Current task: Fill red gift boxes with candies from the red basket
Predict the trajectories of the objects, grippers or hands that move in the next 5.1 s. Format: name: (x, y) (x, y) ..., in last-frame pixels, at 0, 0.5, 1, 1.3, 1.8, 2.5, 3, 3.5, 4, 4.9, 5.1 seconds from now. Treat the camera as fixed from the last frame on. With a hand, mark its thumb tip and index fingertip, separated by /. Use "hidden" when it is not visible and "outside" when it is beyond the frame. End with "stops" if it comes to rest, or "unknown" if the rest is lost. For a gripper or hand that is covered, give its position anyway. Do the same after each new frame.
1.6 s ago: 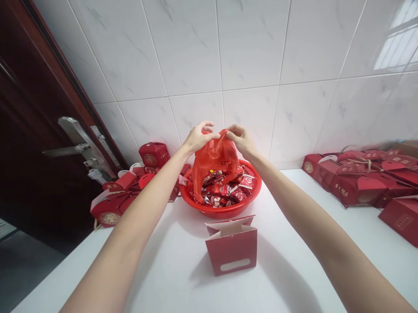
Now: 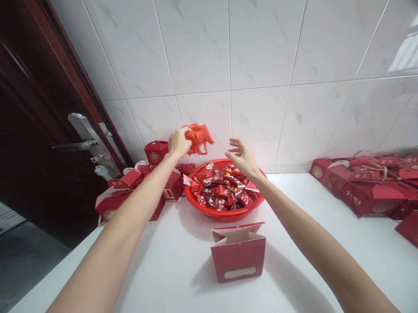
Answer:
red plastic bag: (198, 137) (188, 158) stops
pink and white candy packet: (187, 181) (187, 181) (187, 181) (187, 181) (187, 181) (188, 182) (188, 182) (198, 166) (210, 168) (219, 162) (219, 162)
left hand: (194, 142)/(196, 137) (196, 163)/(189, 161) (193, 158)/(191, 157) (215, 184)/(221, 174) (230, 171)/(229, 175) (207, 168)/(211, 168) (189, 179)/(192, 174) (191, 164)/(190, 156) (204, 168)/(204, 165) (196, 189)/(204, 176) (198, 178)/(201, 167)
right hand: (225, 152)/(226, 142) (249, 165)/(249, 158) (260, 171)/(260, 168) (252, 174)/(252, 172) (239, 176)/(238, 173) (239, 176)/(238, 177) (238, 179)/(238, 178) (238, 180)/(238, 179) (240, 178)/(242, 174) stops

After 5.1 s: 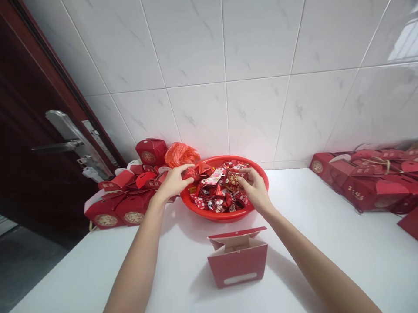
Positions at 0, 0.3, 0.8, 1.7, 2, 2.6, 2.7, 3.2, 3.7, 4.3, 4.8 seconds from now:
long red snack packet: (197, 171) (195, 167) (197, 165) (206, 164) (208, 171) (211, 165) stops
yellow wrapped candy: hidden (191, 190) (191, 190) hidden hidden hidden hidden hidden (202, 175) (211, 171) (226, 179)
left hand: (193, 178)/(196, 165) (193, 167)/(191, 154) (195, 163)/(188, 152) (194, 173)/(203, 170) (198, 181)/(202, 166) (189, 190)/(197, 191) (190, 192)/(198, 193) (193, 190)/(203, 181) (199, 174)/(199, 164) (207, 174)/(206, 167) (222, 173)/(224, 181)
right hand: (237, 177)/(238, 173) (238, 177)/(239, 173) (239, 177)/(240, 172) (239, 182)/(238, 168) (238, 184)/(236, 172) (240, 186)/(236, 175) (240, 186)/(236, 175) (239, 186)/(235, 175) (238, 186)/(235, 175) (234, 186)/(231, 172) (231, 180)/(229, 185)

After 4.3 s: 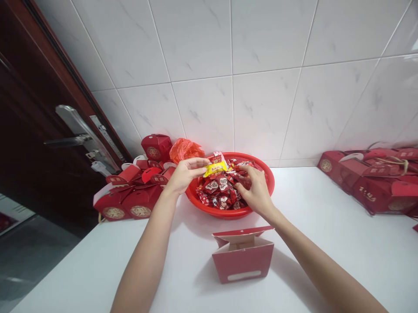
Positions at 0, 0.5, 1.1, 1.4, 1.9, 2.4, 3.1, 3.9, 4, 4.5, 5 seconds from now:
yellow wrapped candy: (216, 168) (231, 176) (231, 173) (236, 171) (238, 175) (240, 181) (239, 186) stops
left hand: (212, 171)/(210, 163) (227, 170)/(229, 178) (232, 175)/(230, 177) (220, 169)/(219, 164) (226, 187)/(222, 175) (215, 169)/(211, 164) (219, 192)/(225, 188) (223, 178)/(217, 177) (224, 177)/(218, 177) (218, 168)/(219, 166) (202, 172)/(207, 167)
right hand: (239, 183)/(236, 169) (236, 177)/(233, 181) (236, 176)/(239, 183) (241, 174)/(242, 175) (246, 173)/(246, 172) (248, 182)/(243, 173) (239, 172)/(244, 174) (243, 170)/(242, 172) (242, 170)/(242, 171) (241, 170)/(238, 171) (244, 170)/(249, 173)

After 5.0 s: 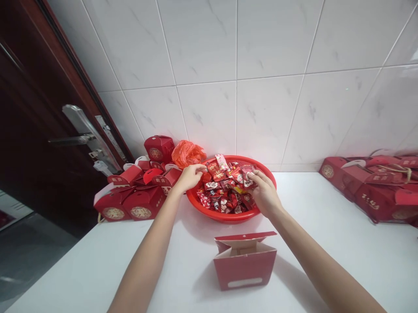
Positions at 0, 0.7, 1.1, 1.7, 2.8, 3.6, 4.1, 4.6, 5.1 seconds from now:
yellow wrapped candy: (239, 190) (239, 190) (239, 190) (239, 190) (239, 190) (239, 190) (239, 190) (239, 190) (225, 189)
bunch of red candy packets: (245, 174) (246, 175) (246, 176) (246, 176) (246, 174) (241, 175) (246, 171) (268, 160) (270, 161)
left hand: (204, 174)/(209, 169) (208, 168)/(209, 167) (212, 161)/(221, 171) (221, 167)/(215, 173) (224, 177)/(220, 161) (231, 180)/(232, 160) (212, 176)/(214, 172) (232, 174)/(239, 170) (219, 195)/(220, 195)
right hand: (247, 173)/(251, 177) (246, 172)/(250, 176) (244, 173)/(245, 174) (243, 175)/(244, 172) (241, 176)/(242, 170) (241, 175)/(242, 170) (251, 169)/(252, 168) (273, 158)/(275, 159) (272, 158)/(274, 159)

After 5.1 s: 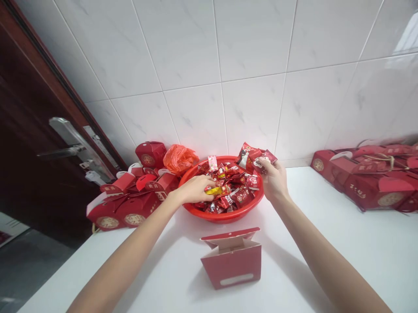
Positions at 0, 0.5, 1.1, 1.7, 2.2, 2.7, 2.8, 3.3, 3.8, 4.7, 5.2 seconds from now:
red gift box with window: (232, 261) (232, 261) (232, 261) (232, 261) (232, 261) (232, 261) (232, 261) (232, 259) (233, 258) (238, 274) (238, 275)
yellow wrapped candy: (215, 190) (204, 191) stops
bunch of red candy packets: (255, 159) (250, 163) (245, 166) (235, 175) (233, 175) (232, 176) (229, 178) (232, 173) (237, 187) (235, 239) (234, 245)
left hand: (211, 196)/(212, 196) (216, 181)/(217, 180) (218, 167)/(222, 166) (228, 181)/(223, 180) (229, 180)/(229, 172) (226, 178)/(224, 165) (219, 172)/(216, 162) (213, 252)/(222, 252) (229, 243)/(230, 231) (229, 276)/(232, 216) (230, 276)/(234, 216)
right hand: (257, 157)/(259, 157) (252, 161)/(253, 161) (247, 163)/(248, 164) (232, 173)/(234, 172) (229, 176)/(232, 175) (227, 178)/(231, 177) (228, 177)/(231, 174) (233, 173)/(235, 168) (252, 188)/(247, 179) (253, 237)/(251, 248) (246, 247)/(245, 260)

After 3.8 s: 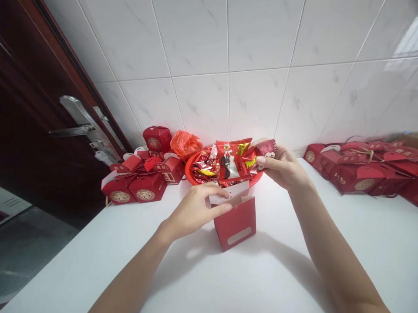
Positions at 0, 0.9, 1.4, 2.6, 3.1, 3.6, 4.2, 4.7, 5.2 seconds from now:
red gift box with window: (234, 218) (238, 228) (238, 229) (239, 226) (239, 227) (239, 225) stops
bunch of red candy packets: (243, 160) (238, 200) (236, 206) (233, 205) (234, 206) hidden hidden hidden hidden
left hand: (233, 205)/(233, 198) (232, 226)/(235, 188) (233, 226)/(237, 188) (232, 220)/(235, 188) (233, 221)/(238, 186) (233, 220)/(234, 185) (235, 217)/(237, 186) (236, 218)/(238, 186) (229, 203)/(235, 196)
right hand: (255, 158)/(250, 156) (252, 199)/(251, 206) (246, 207)/(245, 215) (236, 217)/(238, 219) (241, 221)/(240, 213) (242, 216)/(239, 218) (242, 201)/(237, 202) (253, 220)/(242, 192) (249, 202)/(243, 196)

